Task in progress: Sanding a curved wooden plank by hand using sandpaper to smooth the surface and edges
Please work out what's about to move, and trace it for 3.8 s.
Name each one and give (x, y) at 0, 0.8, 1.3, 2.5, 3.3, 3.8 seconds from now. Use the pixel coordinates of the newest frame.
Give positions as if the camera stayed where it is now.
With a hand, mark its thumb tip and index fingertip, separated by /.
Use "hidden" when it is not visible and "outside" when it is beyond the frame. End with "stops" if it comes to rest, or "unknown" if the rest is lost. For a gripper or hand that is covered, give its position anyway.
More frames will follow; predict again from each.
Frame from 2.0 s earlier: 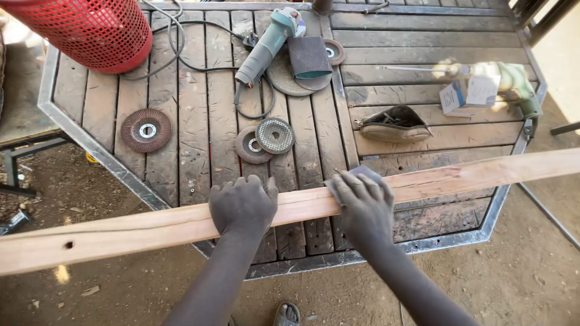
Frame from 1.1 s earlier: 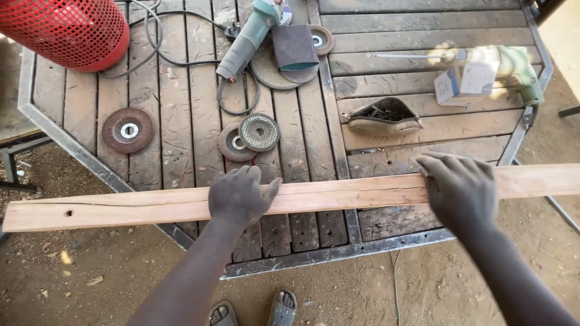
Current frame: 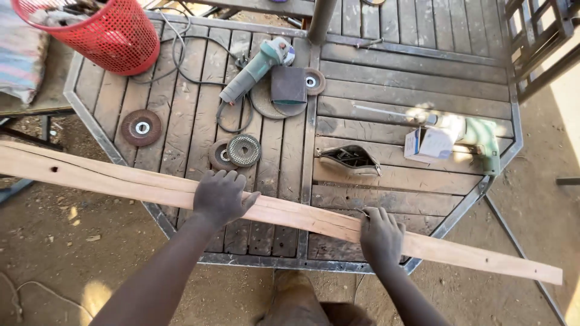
long curved wooden plank: (267, 209) (297, 222) (302, 223) (285, 218) (290, 217) (291, 218)
folded piece of sandpaper: (370, 216) (375, 226) (399, 200) (368, 223) (353, 219) (369, 224)
right hand: (364, 217)/(364, 210) (376, 233)/(368, 225) (394, 186)/(388, 181) (353, 226)/(360, 215) (340, 220)/(344, 212) (349, 226)/(358, 218)

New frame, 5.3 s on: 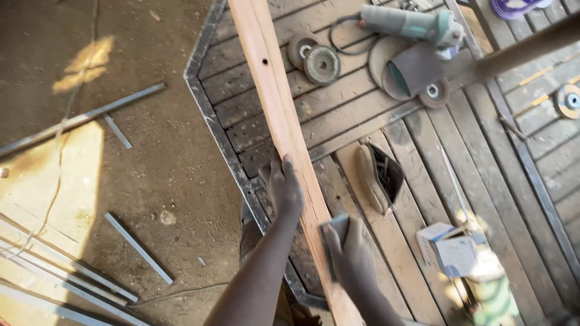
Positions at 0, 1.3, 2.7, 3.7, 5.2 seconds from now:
long curved wooden plank: (287, 136) (282, 149) (294, 148) (297, 152) (296, 173)
folded piece of sandpaper: (333, 237) (325, 231) (327, 198) (345, 234) (335, 233)
left hand: (287, 158)/(277, 153) (288, 174)/(279, 170) (301, 172)/(291, 179) (297, 172)/(290, 180) (295, 215)/(310, 205)
right hand: (327, 223)/(340, 223) (319, 215)/(334, 214) (313, 189)/(333, 186) (329, 223)/(345, 220) (321, 223)/(345, 214)

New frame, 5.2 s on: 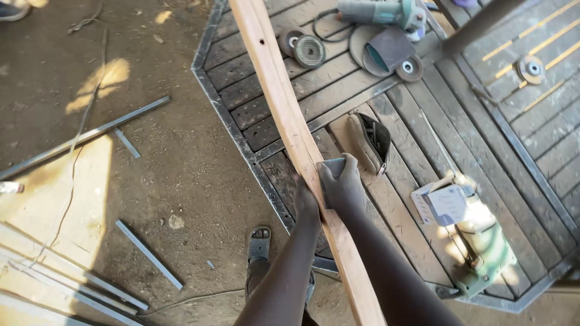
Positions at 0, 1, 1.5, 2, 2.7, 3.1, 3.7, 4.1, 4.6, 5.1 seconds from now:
long curved wooden plank: (293, 127) (287, 112) (286, 98) (285, 108) (286, 110) (288, 120) (292, 117) (288, 114) (294, 123) (292, 130)
folded piece of sandpaper: (332, 176) (293, 130) (294, 115) (296, 124) (311, 144) (310, 154) (315, 170) (299, 141) (333, 223) (319, 192)
left hand: (296, 169)/(308, 167) (306, 195)/(326, 195) (305, 194)/(326, 198) (302, 190)/(324, 190) (303, 192)/(328, 190) (305, 192)/(327, 192) (311, 194)/(332, 192) (307, 189)/(327, 195) (306, 194)/(328, 195) (321, 203)/(311, 189)
right hand: (318, 165)/(339, 160) (283, 126)/(297, 124) (287, 113)/(298, 119) (285, 113)/(301, 117) (301, 137)/(318, 140) (300, 143)/(317, 143) (307, 164)/(325, 155) (295, 129)/(305, 118) (347, 214)/(354, 198) (385, 220)/(385, 214)

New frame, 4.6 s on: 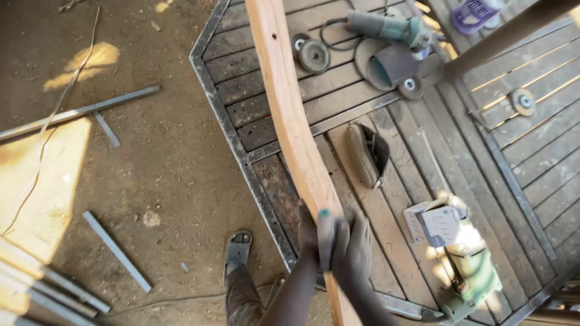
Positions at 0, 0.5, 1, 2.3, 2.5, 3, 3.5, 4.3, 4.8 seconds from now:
long curved wooden plank: (294, 127) (293, 134) (304, 147) (303, 146) (298, 147) (297, 148) (299, 155) (307, 147) (297, 144)
folded piece of sandpaper: (327, 237) (314, 202) (323, 207) (369, 241) (364, 243) (363, 244) (353, 250) (347, 209) (344, 243)
left hand: (299, 203)/(321, 207) (316, 214)/(305, 198) (309, 207)/(311, 193) (344, 223)/(303, 200) (340, 227)/(303, 201) (329, 218)/(305, 212) (337, 191)/(303, 201) (332, 190)/(306, 195) (323, 194)/(297, 195)
right hand: (344, 228)/(351, 212) (383, 239)/(383, 232) (336, 243)/(344, 205) (373, 255)/(382, 225) (361, 268)/(380, 223) (381, 249)/(383, 238) (342, 243)/(356, 232) (334, 208)/(342, 203) (337, 231)/(340, 225)

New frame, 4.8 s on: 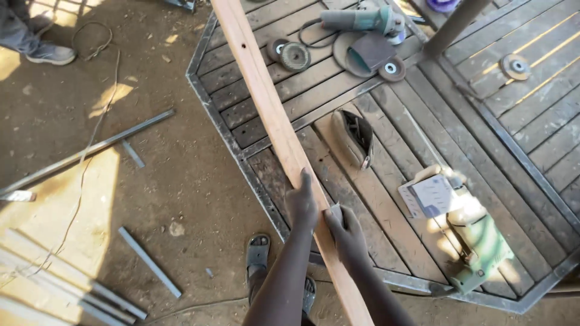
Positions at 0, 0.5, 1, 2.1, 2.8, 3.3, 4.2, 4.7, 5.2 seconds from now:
long curved wooden plank: (281, 131) (283, 129) (280, 129) (270, 118) (271, 121) (270, 121) (269, 122) (265, 120) (269, 128)
folded piece of sandpaper: (334, 217) (336, 195) (325, 171) (332, 165) (329, 167) (330, 184) (324, 174) (322, 171) (328, 183)
left hand: (308, 173)/(290, 180) (311, 165)/(295, 174) (295, 170)/(291, 174) (299, 165)/(290, 171) (300, 167)/(289, 174) (299, 167)/(289, 172) (293, 166)/(285, 167) stops
right hand: (324, 205)/(331, 202) (325, 190)/(334, 188) (313, 164)/(325, 164) (320, 162)/(336, 166) (314, 164)/(333, 168) (312, 175)/(331, 180) (306, 171)/(329, 171) (302, 166)/(324, 167) (309, 179)/(331, 177)

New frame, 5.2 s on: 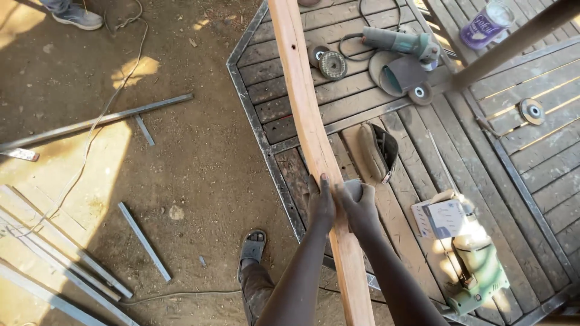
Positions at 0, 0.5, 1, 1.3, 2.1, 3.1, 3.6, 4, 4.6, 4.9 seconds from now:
folded piece of sandpaper: (352, 192) (360, 227) (348, 240) (318, 221) (308, 188) (323, 184) (320, 185) (316, 184) (324, 190) (310, 175)
left hand: (322, 174)/(309, 175) (347, 220)/(336, 232) (348, 246)/(337, 214) (323, 234)/(309, 220) (316, 192)/(309, 179) (336, 203)/(325, 173) (318, 178)/(314, 177) (321, 179)/(303, 178) (331, 182)/(320, 187) (316, 166)/(302, 168)
right hand: (336, 185)/(353, 186) (377, 199)/(347, 202) (351, 214)/(326, 219) (352, 206)/(348, 202) (345, 190)/(345, 201) (348, 190)/(347, 202) stops

